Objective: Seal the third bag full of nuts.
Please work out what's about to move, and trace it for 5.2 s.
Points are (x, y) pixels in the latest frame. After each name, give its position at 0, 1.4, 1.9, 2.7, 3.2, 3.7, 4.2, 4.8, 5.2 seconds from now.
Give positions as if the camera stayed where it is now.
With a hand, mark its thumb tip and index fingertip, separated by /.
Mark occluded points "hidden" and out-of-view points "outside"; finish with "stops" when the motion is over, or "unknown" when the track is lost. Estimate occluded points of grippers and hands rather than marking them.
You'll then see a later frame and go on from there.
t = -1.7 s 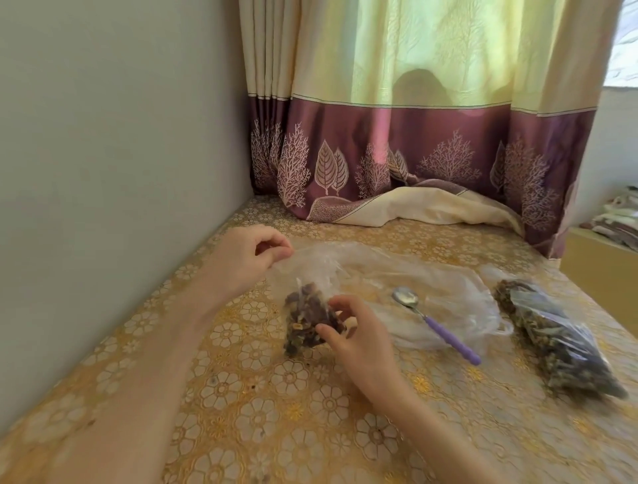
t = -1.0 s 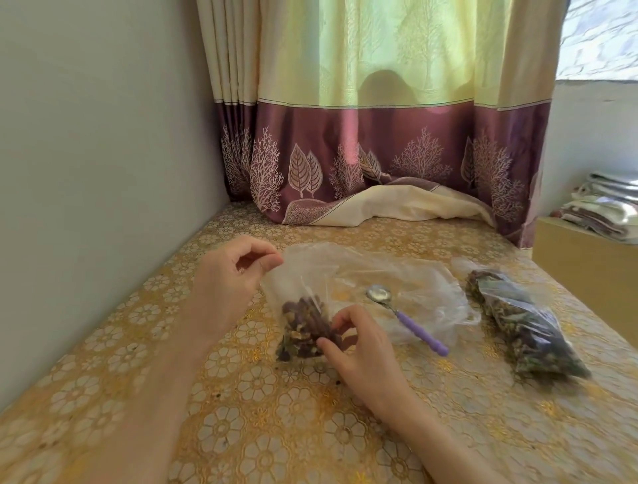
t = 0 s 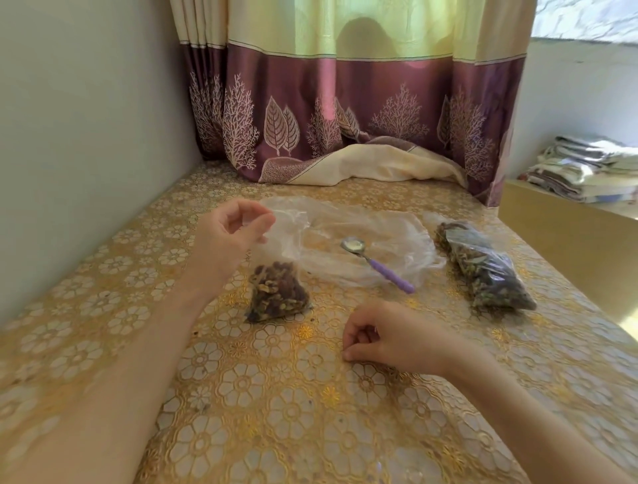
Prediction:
clear zip bag of dark nuts, half full: (276, 281) (274, 276) (301, 257) (311, 269) (312, 269) (314, 271) (314, 274) stops
left hand: (276, 218)/(274, 212) (269, 216)/(270, 212) (270, 212)/(281, 215) (282, 221)/(283, 223) (282, 222)/(283, 223) (288, 221)/(291, 230) (296, 229)/(293, 239) (307, 236)/(306, 242) (304, 237)/(310, 243)
right hand: (337, 353)/(343, 353) (299, 224)/(290, 232) (340, 202)/(328, 207) (347, 217)/(341, 219) (350, 215)/(346, 223) (344, 225)/(345, 229) (336, 229)/(334, 230) (325, 232)/(325, 230) (325, 229)/(324, 231)

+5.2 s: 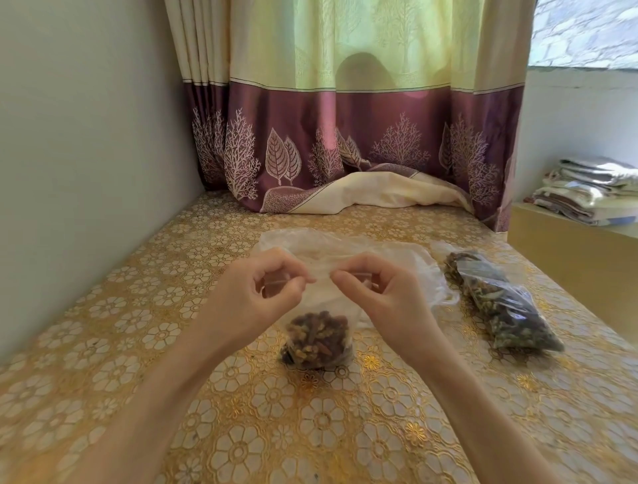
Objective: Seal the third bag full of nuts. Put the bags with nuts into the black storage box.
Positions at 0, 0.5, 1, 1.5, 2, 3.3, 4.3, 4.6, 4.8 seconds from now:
clear zip bag of dark nuts, half full: (317, 327) (317, 330) (318, 331) (318, 332) (321, 324) (314, 332) (444, 356) outside hidden
clear zip bag of mixed nuts and seeds: (517, 321) (517, 321) (517, 321) (517, 321) (517, 321) (497, 299) outside hidden hidden
left hand: (307, 281)/(312, 288) (315, 283)/(315, 286) (317, 286)/(323, 290) (324, 291)/(323, 294) (285, 261)/(294, 271) (312, 292)/(310, 289) (421, 307)/(417, 347) outside outside
right hand: (328, 273)/(328, 276) (321, 281)/(321, 282) (320, 281)/(317, 284) (322, 285)/(320, 286) (359, 282)/(353, 282) (476, 310)/(488, 287) outside unknown

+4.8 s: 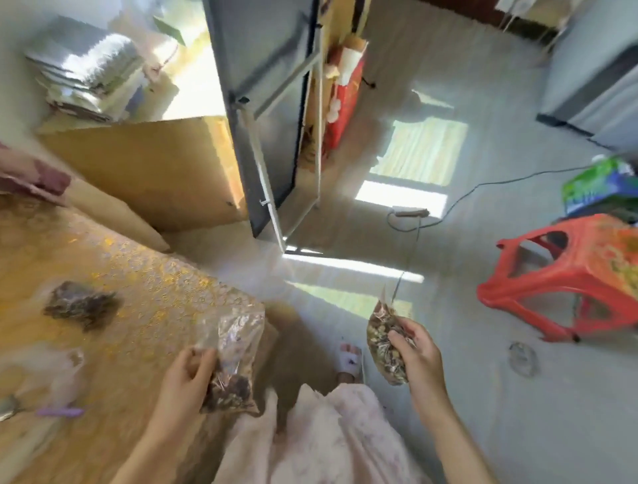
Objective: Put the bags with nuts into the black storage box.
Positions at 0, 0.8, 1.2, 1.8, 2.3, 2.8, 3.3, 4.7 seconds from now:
clear zip bag of dark nuts, half full: (232, 371) (392, 233) (391, 137) (472, 46) (484, 27) outside outside outside
clear zip bag of mixed nuts and seeds: (387, 343) (512, 285) (511, 195) (550, 96) (562, 55) outside outside outside
left hand: (214, 350)/(219, 360) (389, 217)/(391, 227) (387, 123)/(391, 125) (472, 30)/(469, 39) (485, 10)/(477, 19) outside outside outside
right hand: (388, 332)/(391, 320) (522, 275)/(527, 265) (520, 183)/(522, 175) (560, 83)/(564, 75) (569, 44)/(574, 37) outside outside outside

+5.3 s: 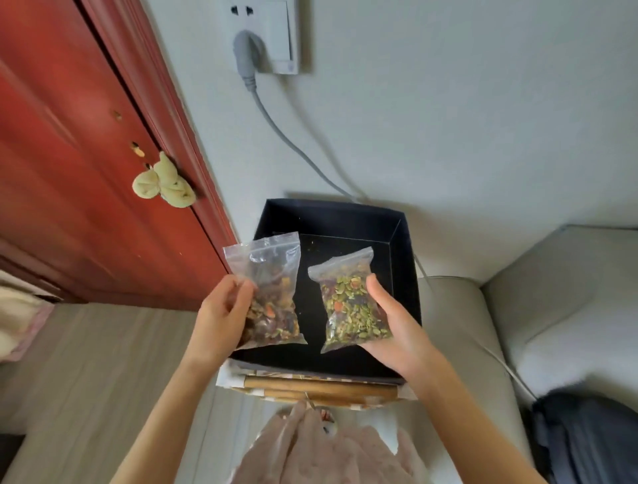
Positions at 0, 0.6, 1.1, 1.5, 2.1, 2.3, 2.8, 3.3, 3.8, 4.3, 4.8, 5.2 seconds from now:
clear zip bag of dark nuts, half full: (268, 297) (286, 321) (289, 319) (285, 317) (285, 317) (285, 317) hidden hidden hidden hidden hidden hidden
clear zip bag of mixed nuts and seeds: (350, 302) (325, 323) (325, 326) (326, 326) (326, 326) (326, 326) hidden hidden hidden hidden hidden hidden
left hand: (248, 282)/(254, 295) (276, 300)/(276, 308) (282, 300)/(277, 305) (228, 321)/(243, 316) outside outside outside unknown
right hand: (362, 279)/(339, 282) (323, 318)/(328, 316) (330, 314)/(342, 313) (351, 294)/(343, 297) (246, 444)/(241, 464) outside outside outside unknown

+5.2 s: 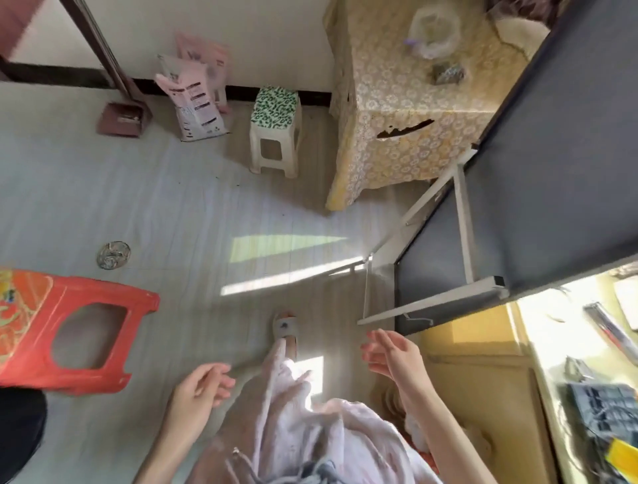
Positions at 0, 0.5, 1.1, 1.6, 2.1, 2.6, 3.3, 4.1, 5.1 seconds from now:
clear zip bag of mixed nuts and seeds: (448, 73) (448, 73) (448, 73) (448, 73) (448, 73) (452, 71) (407, 92) (262, 169) (147, 477)
left hand: (216, 372)/(229, 373) (248, 171)/(258, 174) (287, 86)/(296, 86) (315, 52)/(323, 52) (372, 2)/(378, 2) (372, 10)/(378, 9) (409, 26)/(412, 25) (375, 131)/(365, 132) outside
right hand: (376, 332)/(364, 338) (358, 205)/(349, 204) (382, 99)/(374, 99) (400, 69)/(392, 68) (443, 56)/(452, 77) (442, 68)/(461, 80) (402, 82)/(416, 103) (255, 174)/(271, 179) outside

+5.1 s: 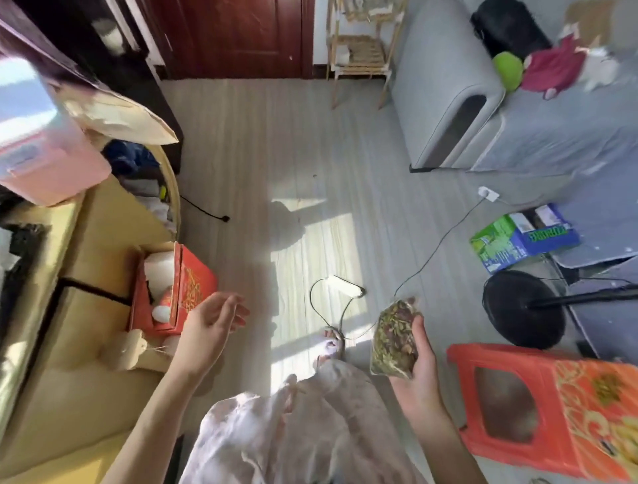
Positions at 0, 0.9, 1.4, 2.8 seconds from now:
clear zip bag of mixed nuts and seeds: (395, 339) (391, 137) (371, 45) outside
left hand: (233, 297)/(245, 302) (274, 143)/(283, 144) (286, 18)/(292, 20) outside
right hand: (413, 318)/(383, 314) (394, 130)/(388, 123) (377, 34)/(366, 36) outside

